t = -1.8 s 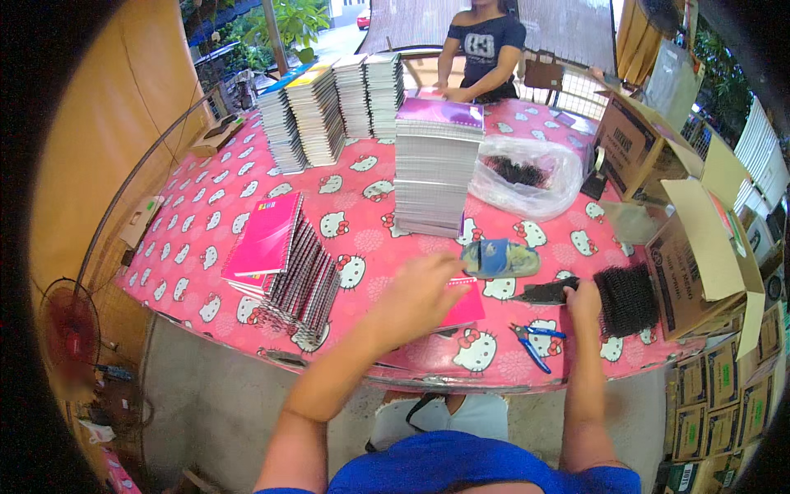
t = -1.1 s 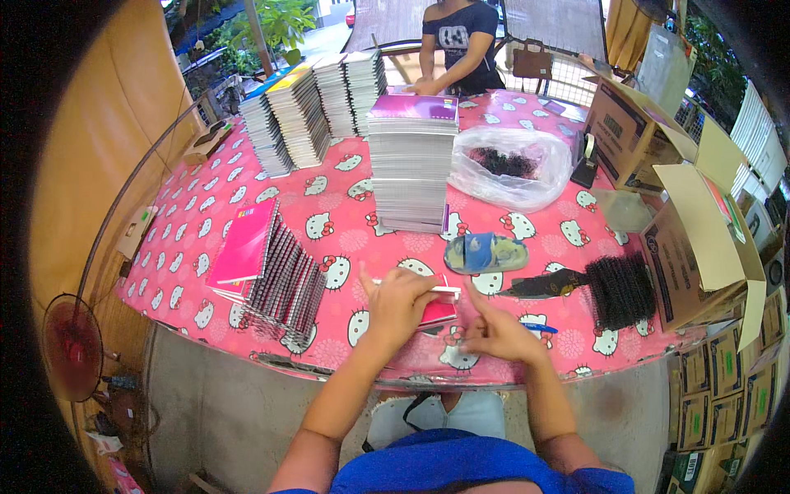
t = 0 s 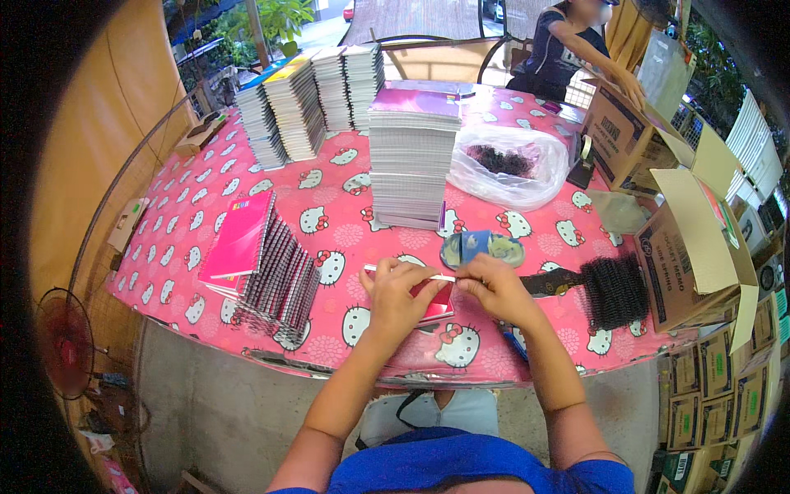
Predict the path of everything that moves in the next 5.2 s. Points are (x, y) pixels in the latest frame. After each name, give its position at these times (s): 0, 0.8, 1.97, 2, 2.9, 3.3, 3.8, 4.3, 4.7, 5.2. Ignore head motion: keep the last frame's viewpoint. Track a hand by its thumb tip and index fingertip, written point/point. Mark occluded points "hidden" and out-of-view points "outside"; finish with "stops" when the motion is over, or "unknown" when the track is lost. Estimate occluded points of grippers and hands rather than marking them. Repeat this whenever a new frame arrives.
blue and yellow slipper: (483, 249) (483, 249) (466, 247) (445, 253) (472, 251) stops
blue-handled cutting pliers: (512, 338) (512, 338) (512, 338) (512, 338) (463, 344) (448, 342) (473, 333) (516, 328) stops
pink notebook: (422, 289) (418, 293) (417, 294) (414, 296) (423, 297) (426, 298) (393, 291) (244, 232) (234, 243) (233, 241)
black spiral coil: (469, 284) (459, 290) (435, 280) (429, 281) (439, 299) (435, 299) (402, 277) (218, 222) hidden hidden
left hand: (442, 284)/(436, 274) (433, 289)/(424, 278) (401, 281)/(395, 259) (397, 281)/(392, 259) (432, 326)/(426, 317) (420, 321)/(419, 313) (393, 295)/(381, 296) (200, 242)/(208, 251) (190, 255)/(205, 245) (322, 369)/(320, 331)
right hand: (459, 286)/(459, 275) (439, 283)/(446, 277) (468, 263)/(455, 235) (465, 262)/(453, 232) (463, 353)/(471, 326) (445, 353)/(454, 327) (468, 337)/(470, 328) (264, 243)/(278, 186) (263, 172)/(274, 192) (593, 277)/(616, 270)

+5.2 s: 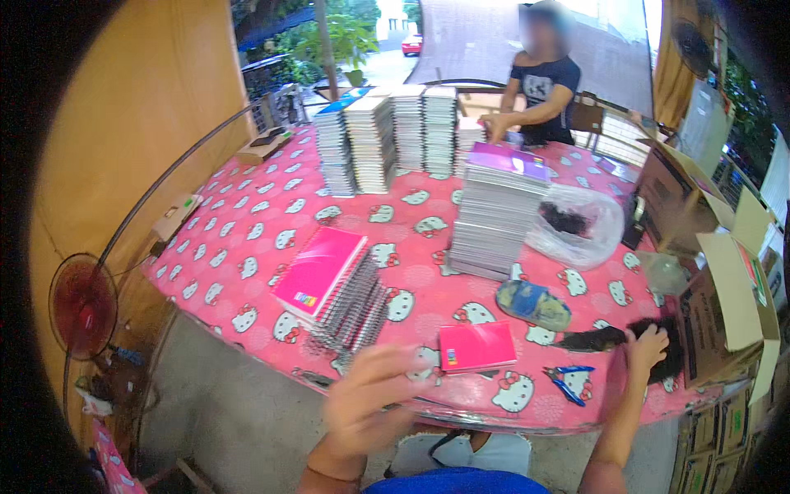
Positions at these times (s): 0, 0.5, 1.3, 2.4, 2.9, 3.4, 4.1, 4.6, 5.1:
blue and yellow slipper: (533, 304) (533, 304) (533, 304) (524, 295) (530, 313) (504, 311) (537, 308) stops
blue-handled cutting pliers: (564, 379) (564, 379) (564, 379) (564, 379) (564, 379) (564, 379) (555, 376) (529, 386) (560, 377)
pink notebook: (478, 346) (479, 339) (483, 343) (487, 344) (486, 346) (473, 347) (483, 327) (490, 342) (445, 326)
black spiral coil: hidden (635, 348) (526, 346) (539, 350) (531, 347) (484, 335) (486, 321) (495, 345) (442, 311)
left hand: (413, 403)/(419, 369) (488, 333)/(485, 314) (501, 347)/(498, 335) (503, 347)/(495, 329) (503, 350)/(488, 327) (454, 334)/(451, 314) (468, 344)/(465, 332) (479, 368)/(481, 355) (402, 324)/(392, 308)
right hand: (632, 332)/(654, 325) (646, 326)/(647, 318) (526, 345)/(526, 335) (539, 320)/(544, 305) (544, 322)/(545, 301) (521, 314)/(514, 296) (548, 386)/(562, 359) (503, 392)/(515, 367) (551, 379)/(562, 363)

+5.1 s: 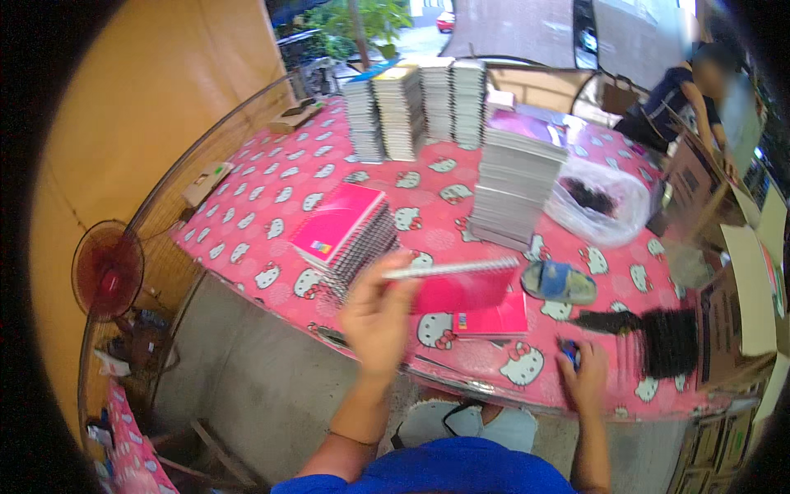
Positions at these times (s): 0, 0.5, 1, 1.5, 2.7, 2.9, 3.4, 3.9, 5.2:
blue and yellow slipper: (558, 283) (558, 283) (558, 283) (558, 283) (558, 283) (558, 283) (558, 283) (591, 281) (547, 278)
blue-handled cutting pliers: (569, 353) (589, 357) (589, 357) (589, 357) (589, 357) (589, 357) (589, 357) (589, 357) (574, 352)
pink notebook: (453, 284) (333, 230) (324, 226) stops
pink notebook: (490, 316) (490, 316) (488, 314) (486, 312) (499, 310) (500, 309) (497, 315) (503, 312) (492, 292)
black spiral coil: hidden hidden (612, 341) (562, 323) (545, 304) (540, 306) (522, 313) (551, 320) (493, 289)
left hand: (410, 278)/(401, 262) (382, 204)/(380, 176) (495, 289)/(491, 277) (500, 291)/(499, 283) (512, 304)/(505, 294) (511, 306)/(504, 294) (502, 312)/(498, 297) (512, 309)/(502, 296) (483, 301)/(480, 294)
right hand: (564, 358)/(577, 344) (614, 336)/(625, 332) (601, 324)/(606, 311) (555, 320)/(557, 309) (533, 305)/(530, 296) (530, 309)/(530, 300) (510, 312)/(519, 300) (575, 302)/(580, 275) (564, 349)/(582, 317)

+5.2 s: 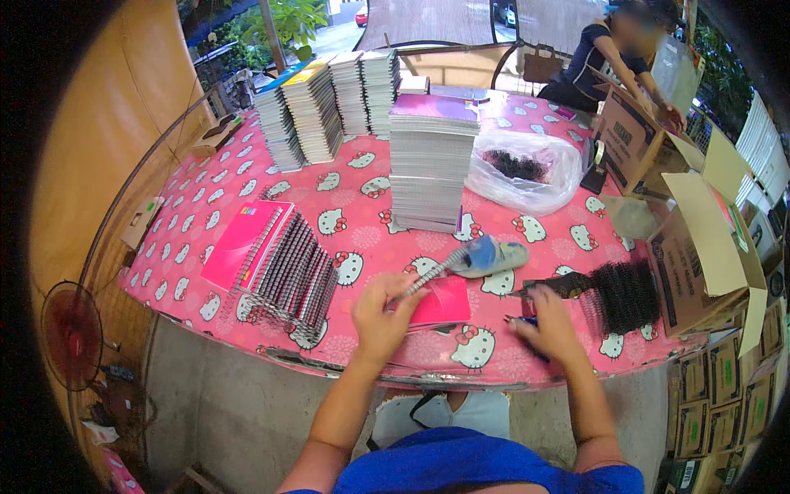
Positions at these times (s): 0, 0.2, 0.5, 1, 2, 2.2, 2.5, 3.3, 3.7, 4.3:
blue-handled cutting pliers: (525, 326) (523, 332) (471, 338) (522, 326) stops
pink notebook: (426, 280) (442, 292) (446, 295) (204, 209) (248, 239) stops
pink notebook: (441, 304) (441, 304) (441, 304) (441, 304) (441, 304) (441, 304) (441, 304) (454, 287) (443, 289) (440, 297)
black spiral coil: (427, 277) (450, 293) (454, 294) (179, 183) hidden hidden hidden hidden hidden hidden
left hand: (419, 291)/(414, 284) (438, 321)/(438, 313) (436, 321)/(437, 312) (162, 242)/(159, 258) (179, 274)/(190, 263) (159, 370)/(152, 338) (407, 305)/(406, 281) (457, 276)/(455, 269) (465, 284)/(452, 275) (463, 287)/(448, 282)
right hand: (517, 323)/(529, 288) (515, 345)/(526, 320) (466, 345)/(474, 322) (519, 324)/(526, 315) (314, 194)/(329, 176) (515, 227)/(528, 218) (574, 285)/(585, 276) (533, 271)/(539, 261) (496, 272)/(495, 268) (477, 285)/(474, 273)

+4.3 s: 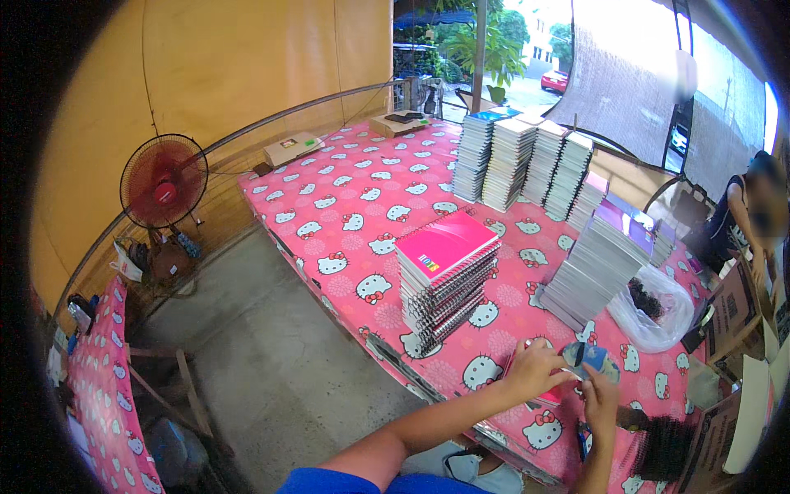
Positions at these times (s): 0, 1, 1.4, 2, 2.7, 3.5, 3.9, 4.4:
blue-handled cutting pliers: (584, 436) (584, 436) (584, 436) (584, 436) (584, 436) (551, 421) (576, 434) (573, 440)
pink notebook: (549, 378) (540, 378) (546, 379) (544, 383) (545, 373) (547, 383) (493, 303) (439, 241)
black spiral coil: (586, 382) (570, 386) (583, 396) (572, 387) (556, 366) (555, 383) (517, 301) hidden
left hand: (570, 380)/(560, 370) (552, 382)/(551, 370) (557, 383)/(556, 367) (551, 374)/(559, 348) (532, 359)/(534, 350) (532, 398)/(540, 390) (486, 341)/(495, 336) (502, 242)/(516, 220)
right hand: (580, 383)/(583, 373) (564, 384)/(574, 382) (595, 383)/(609, 363) (588, 386)/(593, 364) (599, 393)/(614, 374) (547, 429)/(546, 419) (569, 437)/(583, 424) (639, 434)/(645, 439)

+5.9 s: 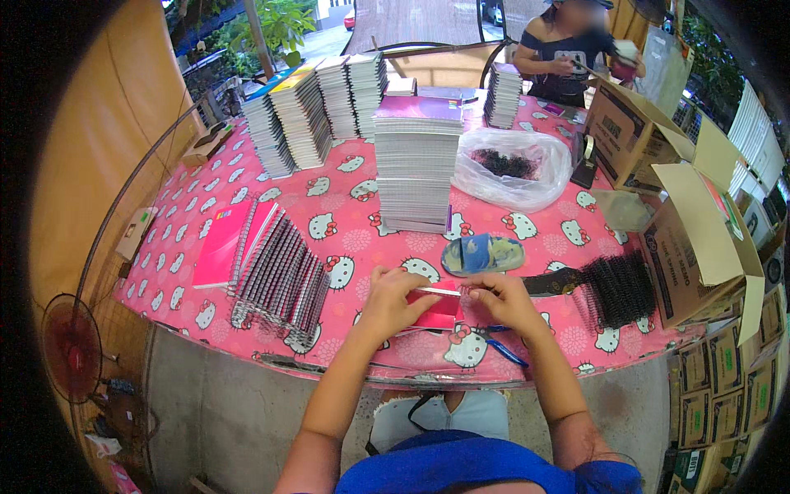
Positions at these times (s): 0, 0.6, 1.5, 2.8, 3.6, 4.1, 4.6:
blue and yellow slipper: (483, 256) (483, 256) (483, 256) (478, 272) (463, 245) (459, 262) (459, 262)
black spiral coil: (475, 294) (472, 292) (463, 293) (476, 301) (434, 290) (418, 280) (437, 288)
left hand: (434, 298)/(426, 289) (441, 297)/(432, 287) (440, 297)/(428, 288) (444, 303)/(432, 287) (422, 297)/(411, 285) (412, 286)/(406, 278) (440, 298)/(433, 287)
right hand: (472, 296)/(465, 281) (465, 295)/(464, 283) (456, 293)/(464, 278) (494, 287)/(485, 265) (486, 262)/(484, 239) (420, 331)/(445, 260) (429, 303)/(476, 235)

